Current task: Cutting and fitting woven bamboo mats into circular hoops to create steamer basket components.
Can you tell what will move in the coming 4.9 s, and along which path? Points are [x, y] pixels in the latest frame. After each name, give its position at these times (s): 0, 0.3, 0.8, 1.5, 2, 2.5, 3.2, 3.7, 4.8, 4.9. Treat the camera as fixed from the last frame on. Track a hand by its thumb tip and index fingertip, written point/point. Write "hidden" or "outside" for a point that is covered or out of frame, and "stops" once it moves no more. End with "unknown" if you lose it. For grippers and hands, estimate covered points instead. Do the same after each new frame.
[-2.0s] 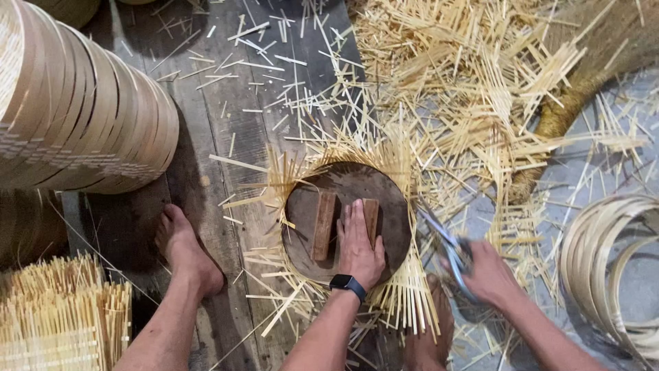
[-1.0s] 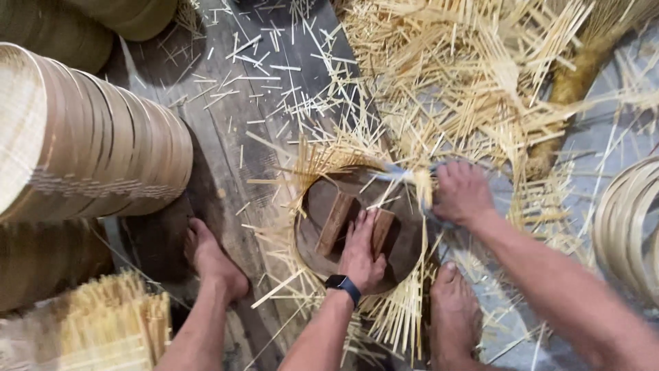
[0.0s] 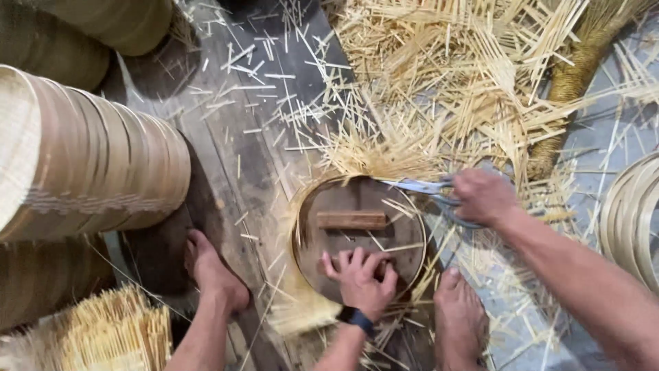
grey-handled scissors: [438, 190] [412, 183] [428, 197] [413, 185] [426, 189] [438, 190] [499, 154] [435, 193] [415, 196] [424, 192]
left hand: [388, 258]/[383, 249] [385, 268]/[386, 263] [386, 252]/[364, 235] [399, 236]/[341, 211] [399, 262]/[355, 211] [387, 281]/[370, 215] [372, 222]/[342, 200] [373, 213]/[364, 192] [393, 246]/[382, 219] [392, 252]/[380, 223]
right hand: [459, 198]/[457, 178] [429, 197]/[435, 165] [435, 206]/[445, 207] [436, 191]/[445, 177] [450, 194]/[457, 183] [460, 193]/[462, 189] [472, 170]/[477, 191] [441, 214]/[465, 190] [426, 206]/[447, 190] [436, 202]/[463, 204]

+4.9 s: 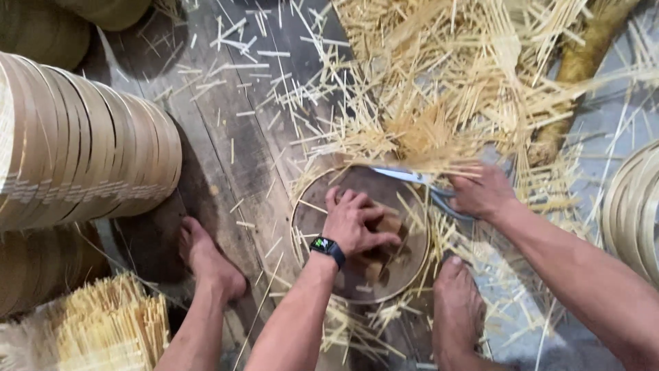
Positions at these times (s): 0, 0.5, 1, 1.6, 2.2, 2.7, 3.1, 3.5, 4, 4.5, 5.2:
grey-handled scissors: [428, 182] [427, 180] [412, 171] [477, 132] [475, 137] stops
round wooden mold with two handles: [359, 233] [356, 239] [361, 239] [363, 239] [362, 245] [364, 237] [371, 235] [366, 213] [350, 212] [387, 218] [338, 231]
round woven bamboo tray: [359, 234] [355, 239] [359, 239] [362, 237] [361, 244] [363, 238] [369, 239] [364, 215] [348, 218] [360, 202] [273, 211]
left hand: [396, 246]/[383, 215] [397, 264]/[386, 238] [401, 276]/[391, 247] [338, 170]/[335, 166] [361, 169]/[356, 171] [301, 224]/[297, 218] [317, 269]/[313, 268] [358, 276]/[350, 278] [323, 261]/[318, 255] [337, 247]/[322, 207] [170, 194]/[185, 199]
right hand: [441, 193]/[468, 195] [443, 191]/[447, 180] [425, 181]/[442, 165] [480, 161]/[512, 141] [423, 220]/[431, 222] [429, 244]/[435, 243] [436, 243]/[442, 239] [430, 226]/[433, 225] [404, 209]/[418, 185] [358, 225]/[353, 199] [415, 249]/[417, 227]

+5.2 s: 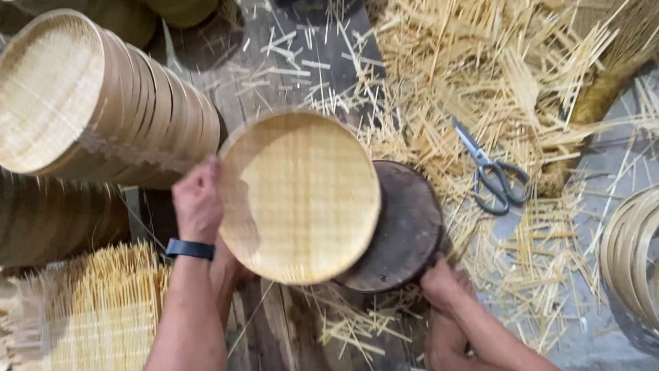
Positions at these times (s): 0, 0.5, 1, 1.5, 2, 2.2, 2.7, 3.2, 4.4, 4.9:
round woven bamboo tray: [299, 198] [352, 217] [345, 148] [31, 85] [39, 91] [36, 83] [42, 92] stops
square woven bamboo mat: hidden hidden hidden hidden hidden hidden hidden hidden [357, 208] [297, 216]
square woven bamboo mat: [84, 322] [84, 322] [84, 322] [84, 322] [84, 322] [84, 322] outside outside [253, 249] [345, 245]
left hand: [217, 166]/[225, 175] [365, 215]/[362, 202] [297, 229]/[308, 211] [65, 138]/[66, 116] [72, 147]/[76, 121] [62, 148]/[62, 119] [186, 204]/[169, 213] [167, 208]/[158, 217] [314, 332]/[311, 314] [184, 214]/[208, 213]
right hand: [416, 263]/[421, 244] [436, 281]/[424, 266] [436, 276]/[427, 266] [445, 277]/[438, 269] [447, 271]/[438, 267] [444, 272]/[435, 266] [440, 271]/[428, 263] [430, 262]/[422, 255] [461, 213]/[435, 210] [415, 239]/[405, 237]

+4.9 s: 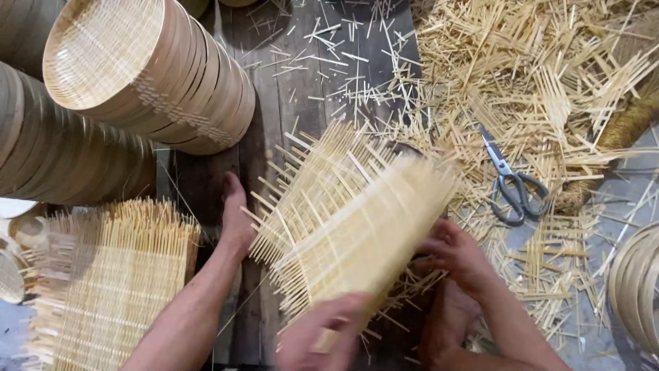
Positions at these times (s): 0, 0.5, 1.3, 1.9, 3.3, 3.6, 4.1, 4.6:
square woven bamboo mat: [324, 201] [392, 198] [391, 200] [398, 208] [404, 201] [404, 214] stops
square woven bamboo mat: [366, 237] [1, 328] [177, 267] stops
left hand: [224, 180]/[242, 185] [226, 181]/[254, 191] [281, 174]/[250, 180] [305, 212]/[299, 206] [394, 274]/[405, 229] [393, 284]/[407, 237] [398, 288]/[410, 236] [399, 289]/[410, 236]
right hand: [438, 238]/[428, 235] [437, 257]/[430, 263] [475, 207]/[502, 189] [456, 212]/[501, 197] [450, 219]/[472, 204] [648, 289]/outside outside outside

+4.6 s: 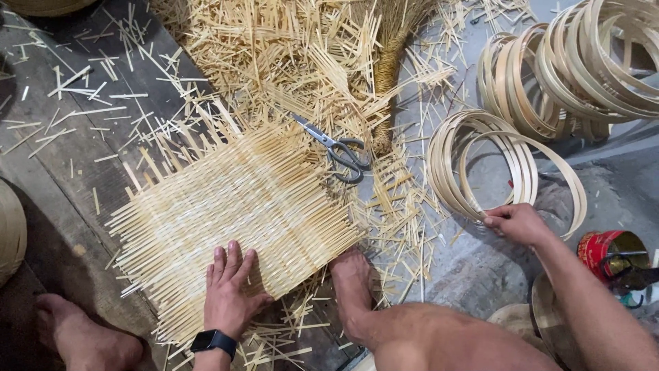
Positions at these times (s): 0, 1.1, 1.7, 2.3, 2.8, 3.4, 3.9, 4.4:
square woven bamboo mat: [235, 225] [213, 232] stops
thin bamboo hoop: [523, 188] [346, 146] [282, 206] [281, 251] [250, 199] [215, 209] [234, 227] [238, 221]
left hand: [271, 301]/[253, 247] [270, 174]/[282, 167] [163, 236]/[188, 231] [165, 247]/[182, 261] [139, 262]/[160, 276] [122, 260]/[126, 257] [171, 270]/[167, 272] [173, 266]/[163, 262]
right hand: [486, 220]/[486, 216] [556, 216]/[553, 210] [370, 146]/[355, 134] [326, 156]/[337, 183] [333, 148]/[339, 169] [285, 162]/[287, 152] [284, 177]/[285, 169] [289, 179]/[290, 171]

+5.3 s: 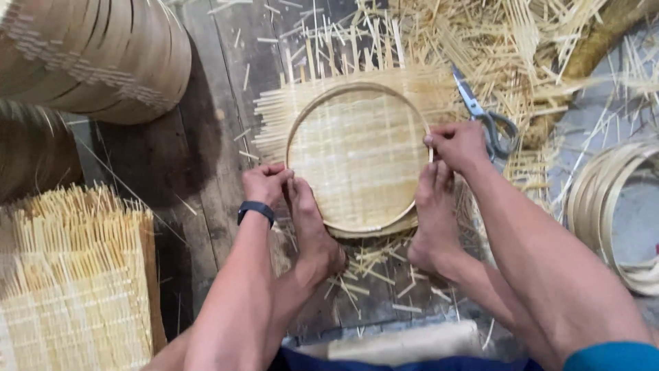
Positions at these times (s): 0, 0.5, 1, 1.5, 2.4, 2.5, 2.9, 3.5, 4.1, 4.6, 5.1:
square woven bamboo mat: [358, 155] [363, 148] [369, 148] [375, 151] [369, 160] [365, 159] [367, 163] [365, 168] [349, 139] [358, 161] [372, 185]
thin bamboo hoop: [358, 158] [370, 162] [368, 159] [374, 163] [368, 168] [364, 165] [366, 168] [364, 171] [349, 140] [358, 162] [368, 173]
left hand: [290, 171]/[285, 168] [357, 102]/[352, 84] [349, 88]/[344, 86] [356, 89]/[353, 82] [360, 90]/[346, 105] [361, 92]/[349, 104] [353, 93]/[344, 106] [305, 118]/[300, 139] [260, 150]/[252, 145] [278, 151]/[289, 161] [267, 160]/[278, 159]
right hand: [429, 139]/[432, 136] [360, 229]/[360, 171] [366, 231]/[348, 180] [348, 233]/[341, 194] [409, 100]/[408, 102] [412, 100]/[411, 121] [395, 95]/[403, 91] [376, 92]/[374, 86] [552, 186]/[550, 171] [419, 143]/[421, 165] [471, 149]/[457, 148]

